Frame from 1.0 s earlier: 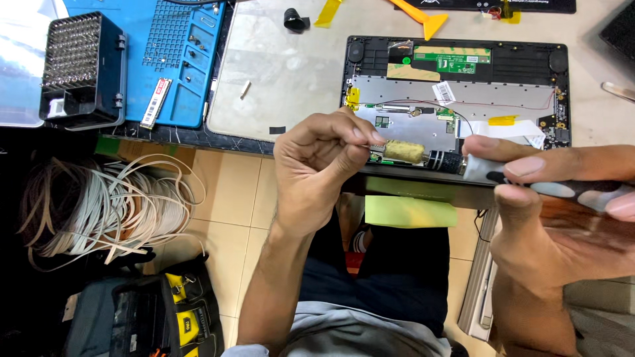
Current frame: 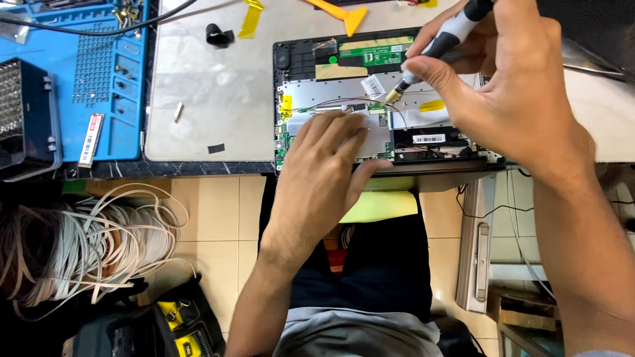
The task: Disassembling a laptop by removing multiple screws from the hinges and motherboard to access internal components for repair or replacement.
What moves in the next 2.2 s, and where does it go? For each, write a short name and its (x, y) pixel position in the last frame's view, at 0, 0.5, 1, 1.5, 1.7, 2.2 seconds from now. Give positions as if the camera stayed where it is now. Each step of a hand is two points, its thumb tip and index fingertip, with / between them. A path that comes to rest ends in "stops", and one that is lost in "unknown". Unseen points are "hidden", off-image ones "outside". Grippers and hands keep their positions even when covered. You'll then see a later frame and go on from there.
black and gray precision screwdriver: (440, 46) (422, 68) (403, 81) (448, 65) (450, 67) (456, 81)
left hand: (393, 163)/(367, 135) (386, 168)/(350, 125) (390, 176)/(349, 124) (345, 130)/(331, 112) (332, 125)/(325, 118) (328, 126)/(327, 121)
right hand: (403, 62)/(450, 21) (385, 86)/(412, 20) (381, 106)/(395, 64) (419, 72)/(477, 41) (429, 73)/(495, 47) (431, 83)/(483, 63)

